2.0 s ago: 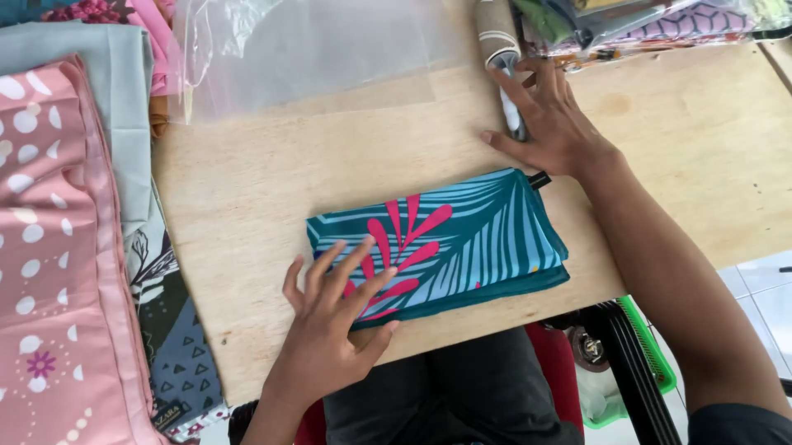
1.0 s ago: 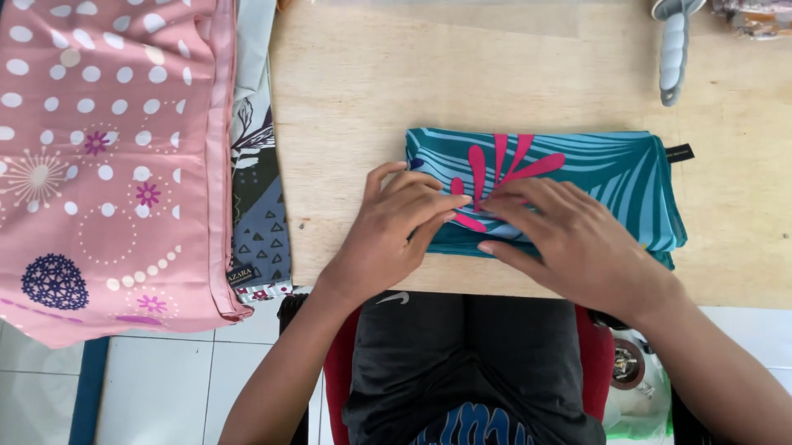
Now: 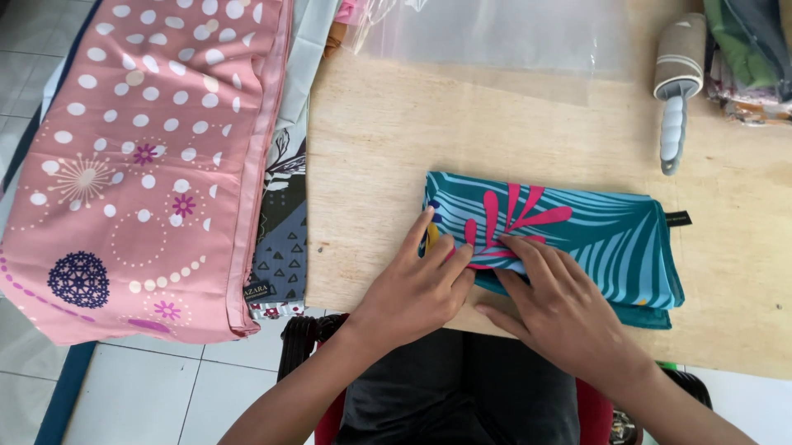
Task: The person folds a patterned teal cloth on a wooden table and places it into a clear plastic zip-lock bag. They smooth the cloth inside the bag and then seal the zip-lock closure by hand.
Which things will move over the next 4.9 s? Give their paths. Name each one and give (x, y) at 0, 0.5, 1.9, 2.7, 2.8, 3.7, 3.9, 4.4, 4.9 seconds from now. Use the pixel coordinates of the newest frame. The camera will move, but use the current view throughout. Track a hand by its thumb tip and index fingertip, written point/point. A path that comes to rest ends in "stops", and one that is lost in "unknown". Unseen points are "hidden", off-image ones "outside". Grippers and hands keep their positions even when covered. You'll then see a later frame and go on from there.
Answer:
teal patterned cloth: (552, 247) (551, 242) (556, 249) (551, 247) (549, 249) (552, 252) (549, 253) (559, 256) (509, 304)
clear plastic zip-lock bag: (476, 43) (476, 43) (476, 43) (441, 26) (399, 39) (474, 65) (457, 24) (410, 107) (425, 100)
left hand: (465, 268)/(456, 274) (463, 266)/(473, 253) (345, 69)/(363, 39) outside (353, 3)/(348, 22) (418, 29)/(418, 34) outside/(387, 20) (415, 137)/(436, 128) (412, 146)/(446, 118)
right hand: (480, 308)/(497, 270) (496, 283)/(500, 258) (490, 285)/(489, 267) (478, 290)/(480, 265) (478, 293)/(479, 268) (485, 298)/(483, 276) (479, 296)/(481, 277) (497, 275)/(498, 280) (574, 291)/(560, 283)

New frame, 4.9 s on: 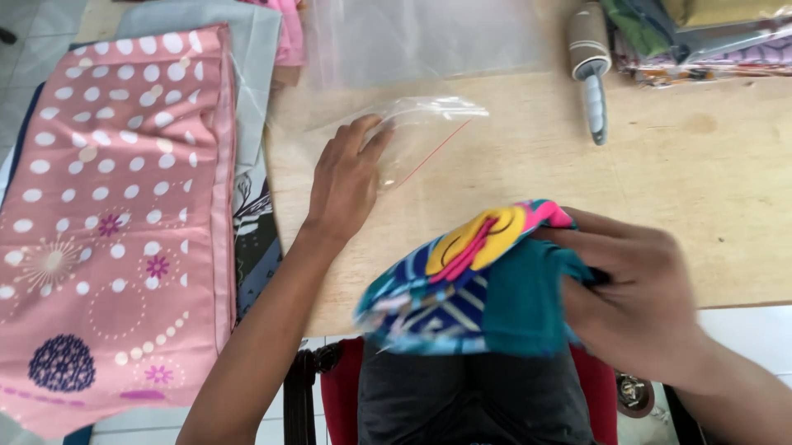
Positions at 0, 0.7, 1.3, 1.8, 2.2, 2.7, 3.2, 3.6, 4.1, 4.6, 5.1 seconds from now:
teal patterned cloth: (476, 282) (442, 243) (446, 226) (452, 206) (453, 205) (456, 212) (451, 221) (458, 242) (451, 237) (430, 218) (425, 208)
clear plastic zip-lock bag: (371, 117) (367, 98) (367, 92) (367, 92) (367, 92) (367, 92) (367, 92) (367, 98) (372, 82) (360, 83) (358, 75)
left hand: (367, 161)/(391, 130) (358, 170)/(384, 113) (431, 106)/(438, 50) (485, 32)/(485, 34) (514, 61)/(499, 35) (500, 21)/(490, 42) (518, 48)/outside (410, 166)/(407, 136) (363, 160)/(376, 135) (350, 183)/(318, 132) (356, 167)/(305, 122)
right hand: (529, 257)/(514, 253) (413, 175)/(455, 202) (420, 173)/(443, 189) (426, 165)/(464, 178) (424, 168)/(469, 179) (423, 172)/(467, 183) (425, 170)/(458, 186) (419, 171)/(453, 186) (427, 167)/(455, 196) (423, 137)/(449, 167) (434, 137)/(454, 168)

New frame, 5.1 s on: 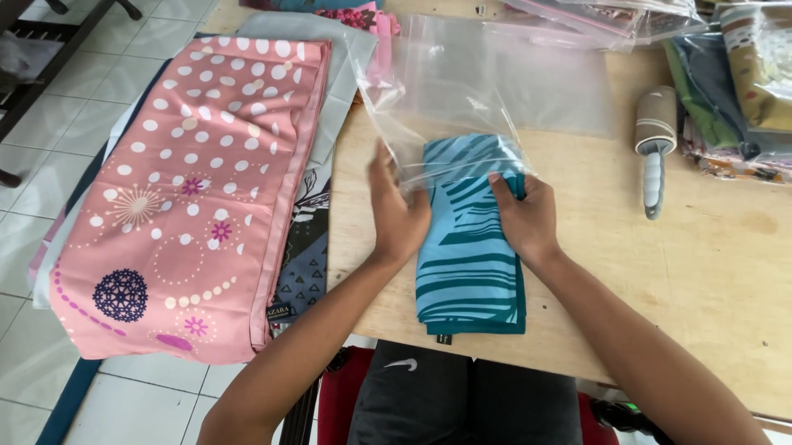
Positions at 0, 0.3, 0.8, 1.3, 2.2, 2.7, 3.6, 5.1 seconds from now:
teal patterned cloth: (471, 235) (465, 232) (461, 233) (464, 234) (469, 224) (471, 230) (478, 200) (517, 220)
clear plastic zip-lock bag: (436, 105) (435, 107) (438, 124) (438, 132) (446, 133) (457, 153) (511, 226) (529, 257)
left hand: (417, 184)/(385, 135) (409, 182)/(413, 164) (407, 203)/(419, 198) (423, 227)/(436, 169) (406, 142)/(415, 146) (441, 165)/(451, 168) (527, 306)/(538, 293) (466, 330)/(478, 283)
right hand: (496, 173)/(508, 204) (479, 168)/(495, 200) (472, 168)/(483, 201) (476, 163)/(475, 192) (496, 162)/(492, 161) (487, 161)/(489, 166) (484, 160)/(479, 155) (490, 189)/(487, 168)

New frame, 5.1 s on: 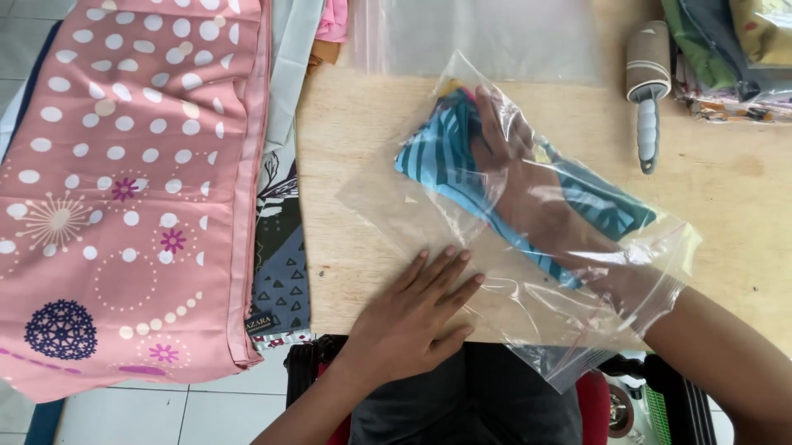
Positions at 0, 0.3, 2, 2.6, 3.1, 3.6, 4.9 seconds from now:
teal patterned cloth: (514, 192) (509, 197) (494, 195) (473, 206) (453, 215) (453, 208) (484, 187)
clear plastic zip-lock bag: (526, 229) (521, 235) (521, 229) (506, 234) (502, 235) (490, 231) (486, 215)
left hand: (475, 327)/(483, 272) (470, 328)/(481, 273) (474, 316)/(491, 277) (479, 319)/(500, 289) (472, 308)/(497, 288) (509, 351)/(538, 329) (488, 360)/(498, 321)
right hand: (482, 160)/(476, 135) (473, 179)/(471, 153) (443, 227)/(444, 233) (388, 234)/(351, 201) (454, 232)/(394, 185) (451, 205)/(424, 167) (494, 277)/(472, 260)

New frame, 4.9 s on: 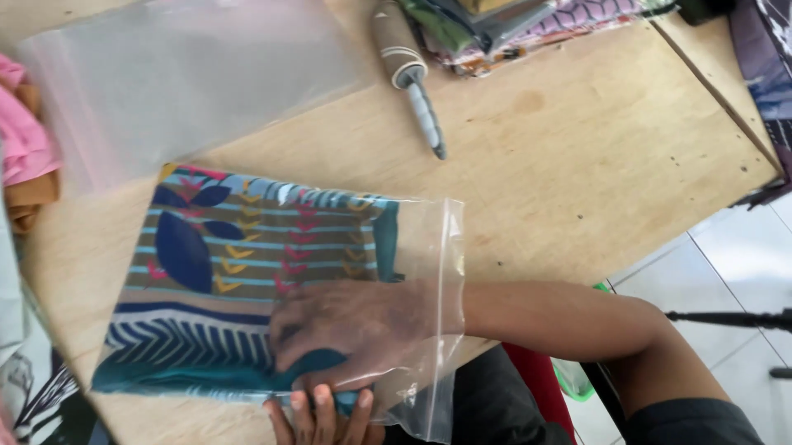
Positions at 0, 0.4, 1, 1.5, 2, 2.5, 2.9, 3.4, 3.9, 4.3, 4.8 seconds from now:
teal patterned cloth: (254, 287) (269, 292) (266, 295) (219, 317) (183, 351) (212, 323) (194, 343) (202, 337) (213, 326) (206, 323) (203, 317)
clear plastic zip-lock bag: (291, 297) (282, 301) (289, 301) (296, 310) (275, 325) (286, 312) (277, 323) (282, 313) (288, 313) (281, 313) (275, 305)
left hand: (377, 434)/(364, 393) (371, 433)/(356, 388) (362, 428)/(368, 380) (361, 442)/(366, 377) (366, 435)/(354, 388) (370, 417)/(355, 378) (349, 427)/(323, 382) (359, 412)/(345, 373) (353, 428)/(340, 385) (344, 420)/(326, 377) (360, 420)/(341, 371)
right hand: (304, 386)/(282, 371) (292, 306)/(250, 305) (261, 301)/(222, 263) (250, 328)/(195, 267) (265, 369)/(213, 317) (310, 344)/(291, 340) (310, 409)/(307, 399) (265, 361)/(203, 320) (276, 351)/(214, 286) (262, 336)/(200, 270) (215, 308)/(164, 268)

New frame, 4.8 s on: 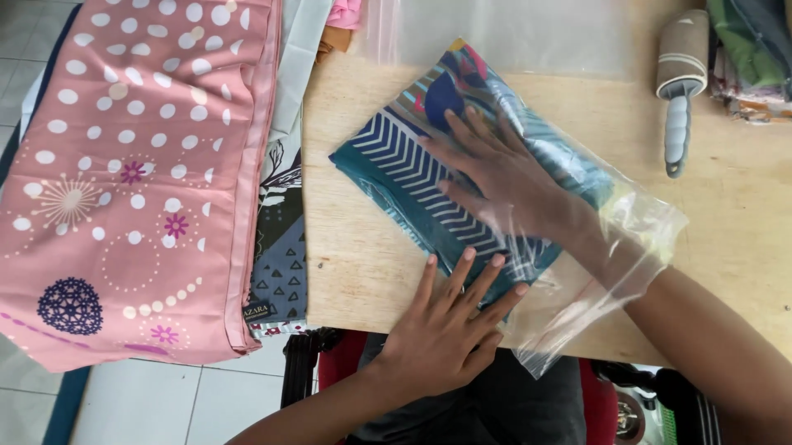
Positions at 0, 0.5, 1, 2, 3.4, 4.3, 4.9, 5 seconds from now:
teal patterned cloth: (470, 176) (475, 173) (481, 183) (464, 170) (469, 209) (469, 214) (462, 203) (463, 207)
clear plastic zip-lock bag: (505, 204) (509, 202) (514, 210) (494, 196) (494, 211) (498, 217) (485, 204) (486, 207)
left hand: (504, 335)/(523, 285) (513, 344)/(521, 279) (462, 199)/(457, 119) (498, 118)/(513, 73) (454, 165)/(444, 106) (569, 81)/(588, 45) (583, 113)/(576, 109) (584, 111)/(578, 108)
right hand: (444, 182)/(426, 132) (439, 212)/(442, 129) (732, 286)/(716, 233) (520, 175)/(528, 113) (511, 194)/(519, 125) (539, 181)/(551, 116) (597, 144)/(614, 98) (596, 143)/(620, 90)

